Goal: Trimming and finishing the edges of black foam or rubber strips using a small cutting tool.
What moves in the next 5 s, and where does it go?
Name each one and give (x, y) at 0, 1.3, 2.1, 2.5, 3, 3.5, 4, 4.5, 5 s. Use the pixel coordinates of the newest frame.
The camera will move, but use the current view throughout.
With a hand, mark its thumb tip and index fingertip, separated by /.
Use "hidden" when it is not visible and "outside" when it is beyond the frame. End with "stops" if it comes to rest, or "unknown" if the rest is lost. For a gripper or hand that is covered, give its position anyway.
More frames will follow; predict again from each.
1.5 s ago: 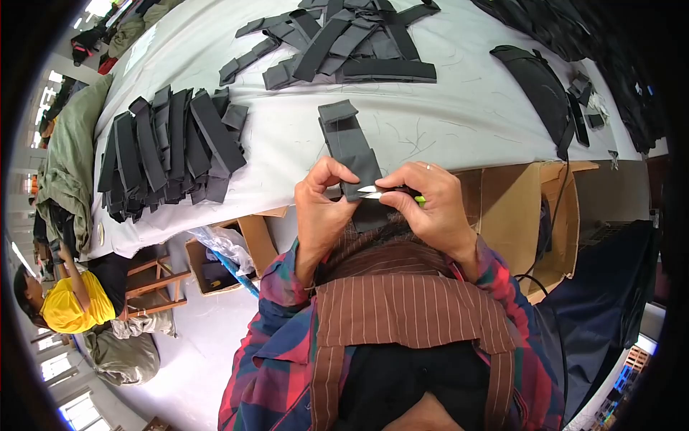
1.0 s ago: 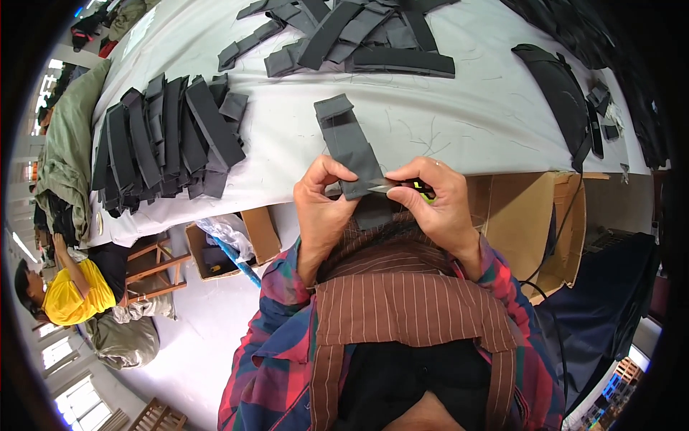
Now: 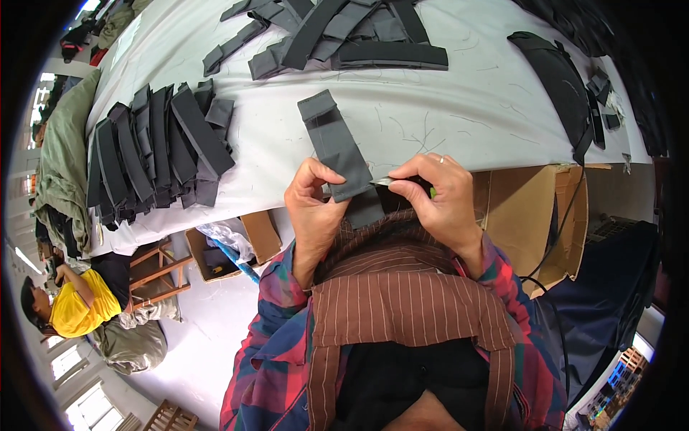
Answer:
thread snips with green ribbon: (401, 182) (400, 181) (403, 183) (402, 180) (401, 178) (394, 186) (397, 160) (385, 200) (393, 162)
black padded strip with gray fabric loops: (339, 154) (339, 155) (334, 154) (330, 158) (332, 159) (338, 161) (352, 165) (345, 151) (354, 159)
left hand: (356, 182)/(338, 181) (355, 181)/(334, 180) (352, 180)/(331, 179) (347, 175)/(328, 179) (345, 178)/(323, 181) (353, 182)/(331, 185) (360, 192)/(347, 185) (335, 172)/(329, 157) (348, 188)/(341, 163)
right hand: (391, 185)/(400, 178) (392, 188)/(400, 178) (396, 189)/(375, 178) (389, 175)/(368, 161) (394, 189)/(384, 169) (385, 192)/(391, 182) (377, 169)/(376, 154) (380, 198)/(368, 191) (389, 172)/(388, 153)

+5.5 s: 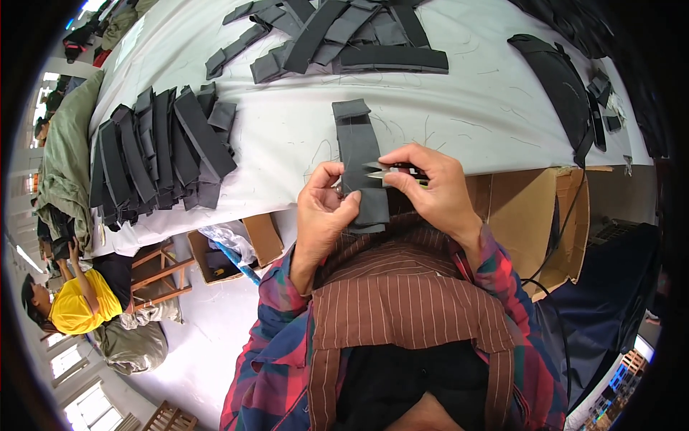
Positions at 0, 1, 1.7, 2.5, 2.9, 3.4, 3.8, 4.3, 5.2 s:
thread snips with green ribbon: (394, 170) (382, 192) (386, 190) (429, 170) (413, 196) (412, 167) (428, 169) (413, 179) (404, 180)
black padded strip with gray fabric loops: (361, 164) (362, 159) (359, 161) (360, 164) (343, 178) (349, 162) (361, 159) stops
left hand: (358, 193)/(350, 167) (375, 200)/(362, 177) (380, 200)/(362, 175) (338, 154)/(349, 142) (330, 150)/(330, 138) (363, 160)/(347, 137) (380, 162)/(369, 141) (384, 166)/(373, 144) (373, 165)/(371, 143)
right hand: (389, 176)/(391, 163) (378, 193)/(382, 184) (371, 205)/(378, 164) (411, 189)/(397, 174) (407, 202)/(387, 190) (383, 170)/(392, 171) (422, 174)/(426, 160) (417, 184)/(418, 174) (413, 184)/(412, 178)

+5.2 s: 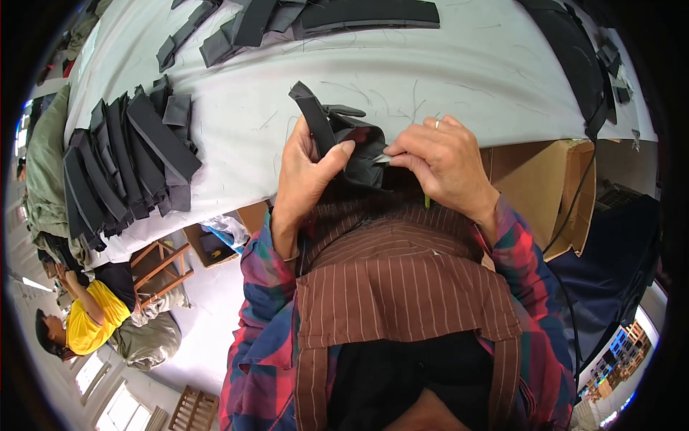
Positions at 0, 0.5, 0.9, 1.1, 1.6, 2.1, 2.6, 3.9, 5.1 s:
thread snips with green ribbon: (390, 158) hidden hidden hidden (385, 148) (389, 157) (392, 166) (415, 101) (397, 20)
black padded strip with gray fabric loops: (339, 140) (334, 139) (334, 140) (334, 141) (334, 138) (333, 139) (322, 144) (78, 199) (78, 199)
black padded strip with gray fabric loops: (255, 16) (255, 16) (255, 16) (255, 16) (255, 16) (255, 16) (255, 16) (255, 16) outside
left hand: (350, 145)/(346, 116) (347, 142)/(337, 123) (346, 143)/(336, 124) (347, 145)/(338, 123) (346, 139)/(342, 115) (347, 143)/(337, 122) (326, 150)/(320, 121) (121, 81)/(116, 72) outside
right hand: (400, 162)/(399, 155) (390, 155)/(392, 155) (384, 156)/(375, 150) (382, 156)/(388, 159) (396, 152)/(395, 142) (384, 159)/(388, 162) (410, 173)/(398, 155) (415, 108)/(410, 93) (392, 31)/(387, 11)

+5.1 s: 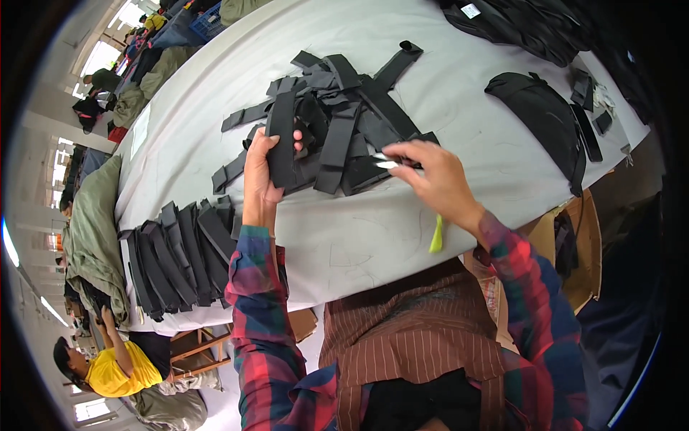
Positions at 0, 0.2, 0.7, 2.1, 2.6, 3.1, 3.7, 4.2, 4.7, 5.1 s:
thread snips with green ribbon: (401, 162) (352, 111) (327, 99) (352, 157) (364, 206) (362, 222) (379, 195) (429, 162) (394, 234) (366, 230)
black padded strip with gray fabric loops: (281, 140) (283, 138) (289, 142) (286, 197) (332, 238) (345, 241) (346, 240) (307, 197) (294, 205) (307, 204)
left hand: (278, 137)/(283, 125) (280, 141)/(279, 136) (287, 153)/(281, 148) (264, 208)/(287, 187) (307, 242)/(327, 221) (320, 248)/(332, 224) (323, 246)/(333, 220) (246, 230)/(294, 199) (317, 222)/(318, 182) (320, 219)/(331, 198)
right hand: (398, 172)/(393, 155) (353, 114)/(350, 105) (330, 101)/(330, 97) (352, 165)/(346, 150) (367, 211)/(358, 196) (358, 231)/(357, 212) (367, 207)/(371, 184) (399, 170)/(395, 173) (362, 243)/(362, 243) (357, 237)/(343, 210)

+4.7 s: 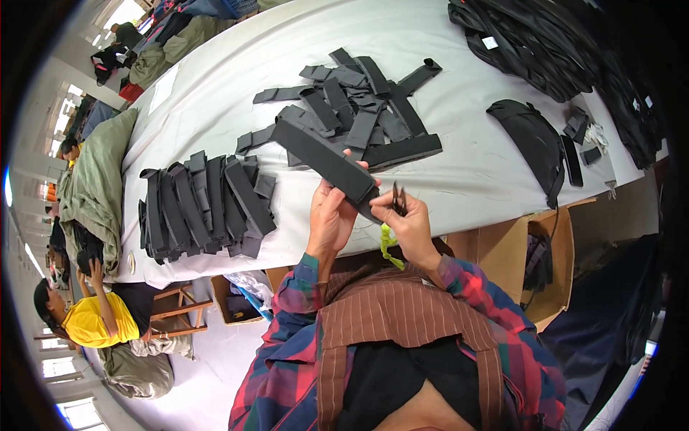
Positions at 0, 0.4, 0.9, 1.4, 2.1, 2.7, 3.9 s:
thread snips with green ribbon: (399, 201) (381, 192) (411, 153) (405, 153) (384, 201) (382, 207) (383, 192)
black padded strip with gray fabric loops: (328, 164) (337, 166) (368, 190) (360, 190) (359, 197) (357, 205) (362, 196)
left hand: (343, 180)/(346, 153) (344, 180)/(353, 168) (366, 213)/(365, 199) (352, 203)/(354, 192) (354, 204)/(356, 193) (356, 210)/(360, 201) (359, 214)/(356, 204)
right hand: (374, 205)/(373, 206) (372, 198)/(368, 173) (387, 157)/(390, 170) (389, 156)/(389, 168) (384, 208)/(380, 193) (387, 209)/(385, 198) (383, 196)/(386, 188)

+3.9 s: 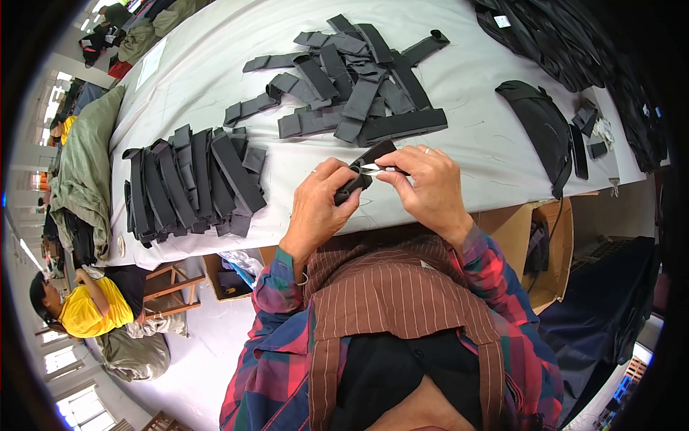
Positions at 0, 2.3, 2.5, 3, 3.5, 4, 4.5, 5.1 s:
thread snips with green ribbon: (383, 169) (375, 182) (373, 188) (372, 186) (357, 182) (388, 166) (384, 199) (393, 181)
black padded strip with gray fabric loops: (360, 172) (351, 162) (351, 163) (355, 164) (358, 159) (354, 161) (366, 161) (379, 165)
left hand: (356, 192)/(353, 181) (346, 194)/(336, 193) (344, 194)/(336, 192) (347, 195)/(340, 195) (347, 206)/(345, 200) (344, 184)/(336, 184) (339, 177)/(353, 171) (364, 187)/(367, 175)
right hand: (384, 174)/(387, 165) (377, 189)/(376, 177) (375, 192)/(374, 180) (377, 188)/(378, 181) (362, 186)/(367, 181) (374, 172)/(375, 161) (383, 201)/(368, 184) (384, 182)/(372, 169)

